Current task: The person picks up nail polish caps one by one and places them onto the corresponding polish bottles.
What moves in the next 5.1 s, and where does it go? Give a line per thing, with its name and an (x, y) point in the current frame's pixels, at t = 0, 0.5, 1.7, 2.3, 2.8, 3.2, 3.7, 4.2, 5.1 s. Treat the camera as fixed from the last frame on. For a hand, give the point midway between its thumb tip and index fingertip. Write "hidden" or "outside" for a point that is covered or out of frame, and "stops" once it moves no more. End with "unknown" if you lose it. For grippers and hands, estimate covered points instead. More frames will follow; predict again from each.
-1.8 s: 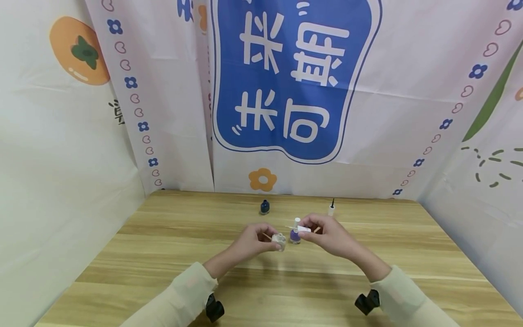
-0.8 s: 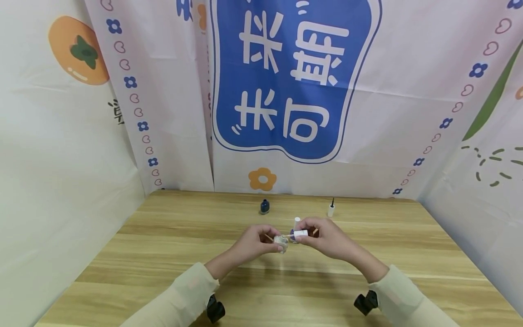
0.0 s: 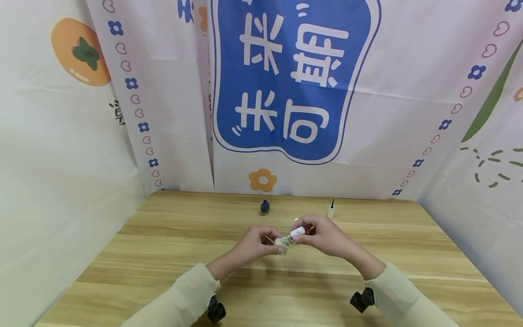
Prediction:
white cap with pale brush: (297, 233) (293, 230) (287, 234) stops
right hand: (286, 236) (282, 234) (276, 239) (275, 240) (275, 239) (275, 234) (274, 236) (274, 238) (273, 234)

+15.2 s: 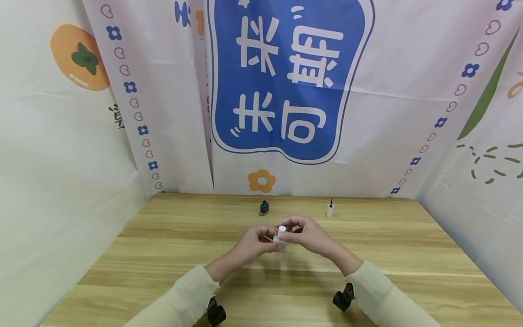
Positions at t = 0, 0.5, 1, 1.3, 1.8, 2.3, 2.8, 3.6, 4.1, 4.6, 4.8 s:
clear nail polish bottle: (280, 245) (280, 245) (280, 244) (280, 244) (280, 244) (281, 245) (291, 248) (318, 248) (333, 246) (341, 245) (342, 246)
white cap with pale brush: (282, 231) (282, 232) (282, 231) (282, 231) (283, 231) (284, 232) (292, 235) (319, 235) (335, 234) (343, 234) (344, 235)
left hand: (275, 243) (274, 244) (275, 242) (275, 243) (275, 242) (277, 243) (284, 246) (310, 248) (326, 245) (333, 245) (333, 246)
right hand: (270, 231) (270, 233) (271, 234) (272, 234) (272, 235) (275, 235) (284, 237) (309, 238) (325, 236) (333, 236) (334, 236)

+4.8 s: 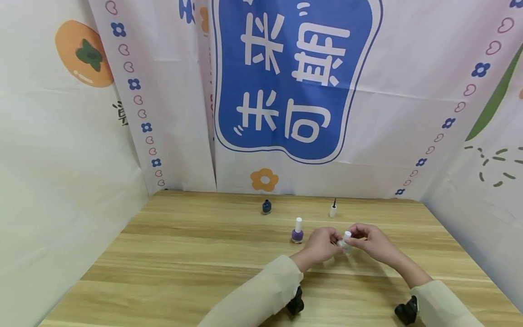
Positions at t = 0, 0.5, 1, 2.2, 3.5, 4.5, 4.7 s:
left hand: (336, 247) (337, 249) (336, 250) (336, 240) (257, 200) (259, 205) (261, 207)
right hand: (337, 237) (337, 240) (337, 242) (342, 233) (335, 210) (327, 211) (327, 211)

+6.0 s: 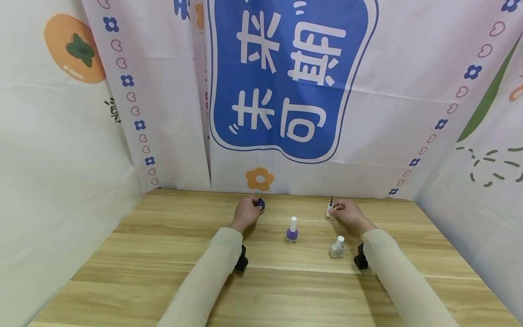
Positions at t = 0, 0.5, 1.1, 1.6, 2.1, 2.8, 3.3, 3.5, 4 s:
dark blue nail polish bottle: (260, 205) (257, 202) (255, 201) (259, 208) (261, 215) (265, 224) (269, 232) stops
white cap with dark brush: (329, 211) (335, 207) (337, 204) (329, 200) (317, 204) (303, 215) (294, 218) stops
left hand: (254, 204) (250, 201) (247, 201) (251, 205) (254, 213) (259, 223) (263, 229) stops
right hand: (323, 210) (327, 207) (330, 204) (321, 203) (309, 208) (293, 217) (285, 220) stops

